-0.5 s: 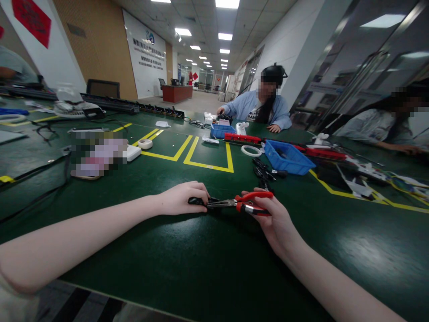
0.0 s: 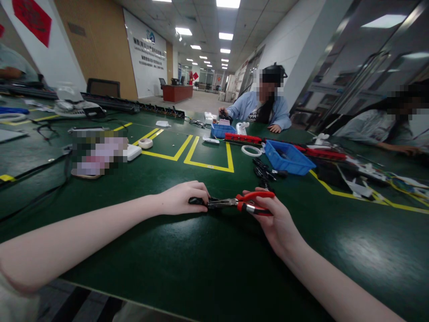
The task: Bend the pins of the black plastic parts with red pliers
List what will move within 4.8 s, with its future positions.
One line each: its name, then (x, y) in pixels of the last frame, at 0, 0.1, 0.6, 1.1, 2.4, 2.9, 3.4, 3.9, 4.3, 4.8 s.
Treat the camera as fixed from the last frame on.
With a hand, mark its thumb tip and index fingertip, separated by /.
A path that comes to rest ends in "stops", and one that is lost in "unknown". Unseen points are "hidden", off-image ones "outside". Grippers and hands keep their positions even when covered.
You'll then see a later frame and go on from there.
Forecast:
red-handled needle-nose pliers: (244, 202) (245, 201) (242, 204) (245, 201) (245, 202) (242, 204) (254, 196) (244, 193) (231, 194) (232, 194)
right hand: (255, 194)/(257, 187) (256, 193)/(258, 187) (252, 194)/(254, 188) (255, 194)/(257, 186) (256, 198)/(257, 187) (253, 197)/(255, 187) (265, 185)/(268, 181) (251, 193)/(260, 177) (237, 205)/(242, 185) (233, 204)/(234, 188)

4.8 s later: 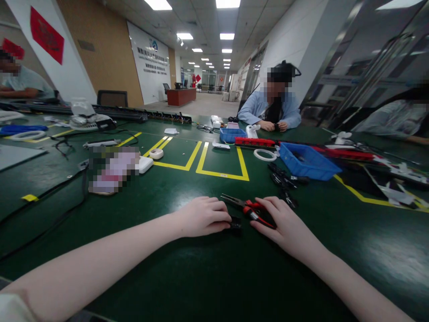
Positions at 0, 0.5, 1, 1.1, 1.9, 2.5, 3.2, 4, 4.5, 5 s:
red-handled needle-nose pliers: (251, 208) (262, 213) (267, 216) (263, 224) (257, 227) (261, 226) stops
black plastic part with pins: (231, 222) (230, 222) (223, 214) stops
left hand: (228, 227)/(229, 223) (225, 226)/(230, 222) (224, 222)/(225, 218) stops
right hand: (253, 221)/(252, 201) (261, 222)/(262, 205) (268, 226)/(265, 207) (267, 231)/(263, 212) (260, 235)/(257, 217) stops

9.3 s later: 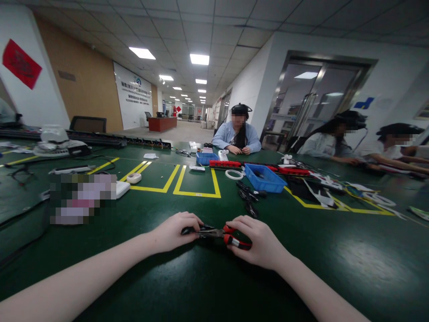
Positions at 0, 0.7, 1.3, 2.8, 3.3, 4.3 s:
black plastic part with pins: (198, 231) (201, 232) (198, 236) (197, 236) (196, 238) (195, 242)
left hand: (198, 235)/(198, 235) (198, 236)/(198, 236) (201, 242)/(199, 243) (198, 245)/(202, 239) (199, 249)/(204, 238) (200, 252)/(205, 243)
right hand: (232, 245)/(226, 227) (231, 238)/(225, 221) (204, 245)/(201, 247) (207, 232)/(202, 229) (209, 235)/(204, 232) (209, 238)/(204, 237)

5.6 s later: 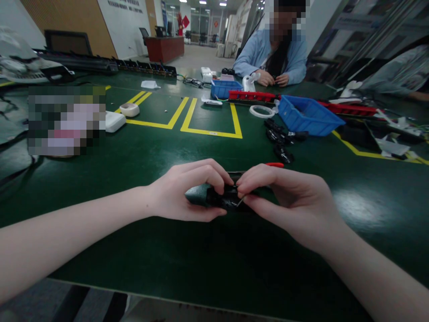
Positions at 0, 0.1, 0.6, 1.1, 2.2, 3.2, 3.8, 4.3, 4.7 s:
red-handled needle-nose pliers: (263, 175) (263, 175) (263, 175) (263, 175) (263, 175) (263, 175) (259, 170) (263, 163) (258, 171)
black plastic part with pins: (216, 196) (216, 197) (215, 196) (215, 197) (211, 181) (224, 188) (217, 179) (213, 169) (213, 172)
left hand: (221, 213)/(220, 197) (222, 214)/(220, 197) (222, 214)/(220, 197) (223, 215)/(226, 198) (219, 194)/(217, 182) (216, 195)/(235, 187) (212, 181)/(225, 174) (213, 174)/(217, 172) (212, 179)/(218, 173)
right hand: (245, 197)/(240, 196) (244, 196)/(239, 196) (243, 197)/(238, 197) (242, 198)/(236, 199) (241, 190)/(228, 173) (249, 203)/(233, 186) (255, 178)/(256, 158) (258, 169)/(263, 162) (254, 180)/(255, 166)

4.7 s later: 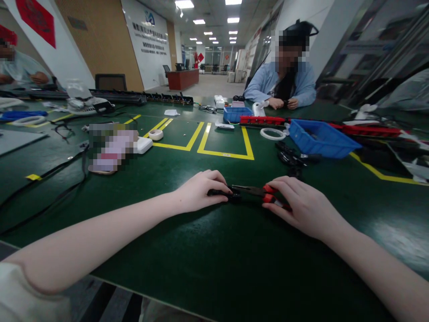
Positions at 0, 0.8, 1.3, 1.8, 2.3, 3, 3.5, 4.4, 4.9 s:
red-handled needle-nose pliers: (269, 194) (266, 201) (269, 201) (270, 201) (270, 203) (271, 203) (274, 203) stops
right hand: (266, 202)/(266, 189) (264, 210)/(262, 194) (267, 209)/(267, 193) (267, 210)/(268, 193) (268, 211)/(267, 196) (268, 213)/(265, 195) (272, 212)/(268, 195) stops

